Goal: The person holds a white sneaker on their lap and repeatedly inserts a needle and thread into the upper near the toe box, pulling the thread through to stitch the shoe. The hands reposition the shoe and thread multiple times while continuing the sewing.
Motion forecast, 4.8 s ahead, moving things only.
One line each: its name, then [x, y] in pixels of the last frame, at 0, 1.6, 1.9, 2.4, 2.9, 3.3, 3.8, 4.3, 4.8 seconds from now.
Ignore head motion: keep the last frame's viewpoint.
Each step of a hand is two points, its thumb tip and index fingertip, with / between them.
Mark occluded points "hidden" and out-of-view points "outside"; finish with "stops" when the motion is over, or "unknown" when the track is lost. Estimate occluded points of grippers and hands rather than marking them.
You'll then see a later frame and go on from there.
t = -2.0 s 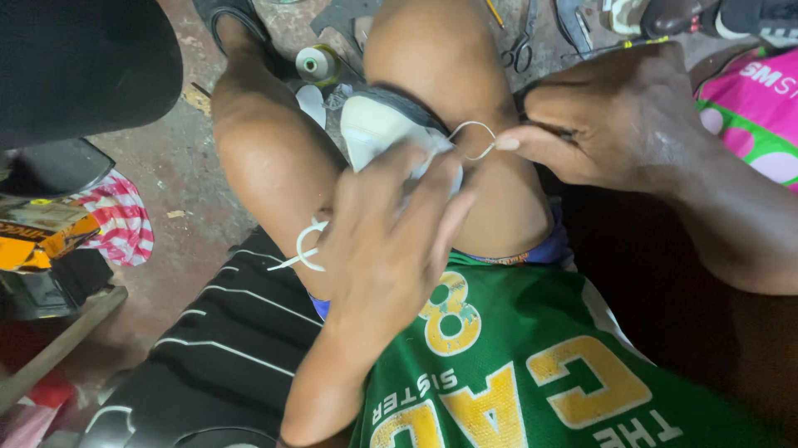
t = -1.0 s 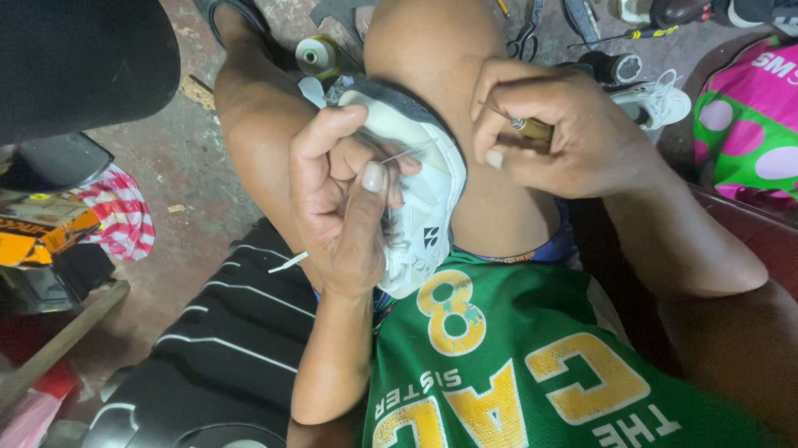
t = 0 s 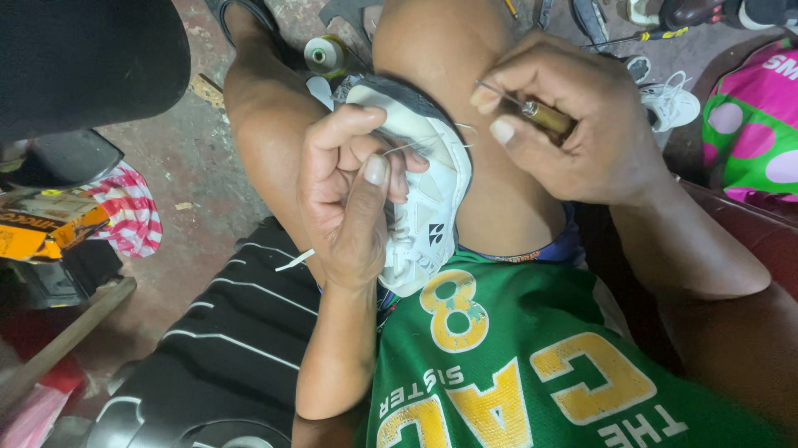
white sneaker: [421, 197] [456, 172] [458, 170] [421, 169] [413, 189] [414, 188] [416, 179] [422, 182] [410, 178]
brass-handled sewing awl: [539, 113] hidden [507, 173] [548, 116] [510, 126] [515, 127] [512, 125] [544, 116] [577, 107]
white sewing thread: [418, 144] [507, 104] [497, 115] [512, 91] [362, 275] [368, 281] [458, 95] [456, 68] [490, 134]
left hand: [379, 162]/[376, 124] [516, 199]/[466, 69] [511, 194]/[469, 69] [345, 275]/[333, 257] [339, 308]/[343, 346] [334, 325]/[328, 332] [418, 254]/[411, 234] [415, 254]/[416, 248] [385, 239]/[381, 222]
right hand: [492, 126]/[490, 109] outside [544, 150]/[532, 114] [486, 148]/[494, 65] [445, 171]/[452, 89] [447, 172]/[456, 88] [446, 175]/[455, 79] [484, 107]/[459, 37] [534, 133]/[547, 138]

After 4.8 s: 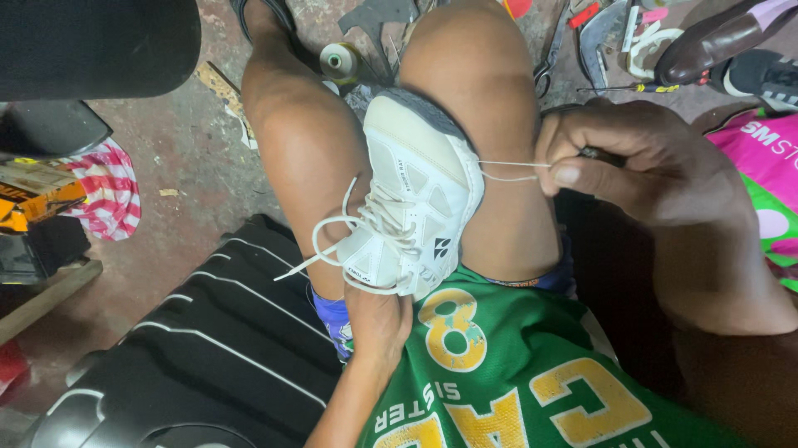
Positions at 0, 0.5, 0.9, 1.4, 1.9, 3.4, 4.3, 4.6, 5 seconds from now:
white sneaker: [416, 194] [426, 197] [428, 193] [414, 194] [418, 196] hidden [404, 191] [391, 198] hidden
brass-handled sewing awl: [596, 154] [578, 165] [616, 183] [510, 171] [553, 135] [535, 155] [477, 117] [448, 121] [482, 124]
white sewing thread: [511, 165] [498, 154] [527, 156] [456, 128] [479, 151] [521, 120] hidden hidden hidden
left hand: [385, 250]/[382, 233] [415, 263]/[409, 236] [409, 256]/[406, 234] [405, 254]/[398, 221] [409, 262]/[398, 222] unknown
right hand: [554, 171]/[563, 177] [595, 133]/[575, 154] [629, 142]/[617, 175] [462, 204]/[471, 107] [508, 130]/[499, 91] [546, 114]/[536, 128] [427, 115]/[449, 127] [404, 119]/[425, 127] [443, 115]/[451, 131]

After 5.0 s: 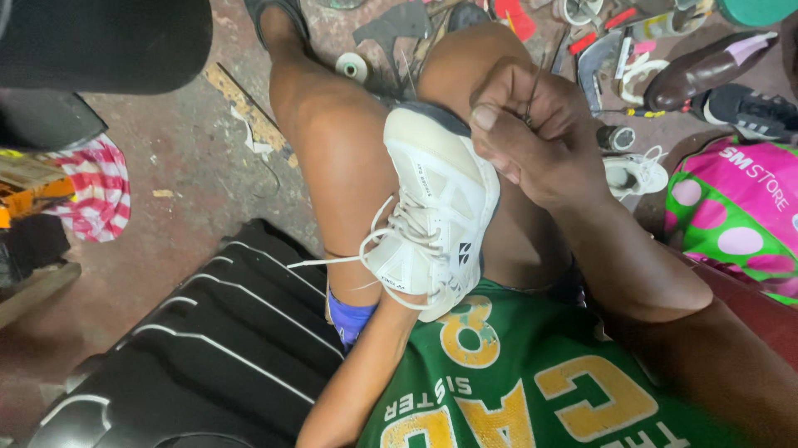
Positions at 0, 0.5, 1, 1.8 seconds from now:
brass-handled sewing awl: [526, 118] [484, 103] [651, 109] [517, 151]
white sewing thread: hidden hidden [525, 103] [475, 106]
right hand: [489, 110]/[495, 125] [433, 92]/[438, 103] [682, 46]/[641, 87] [504, 142]/[499, 134]

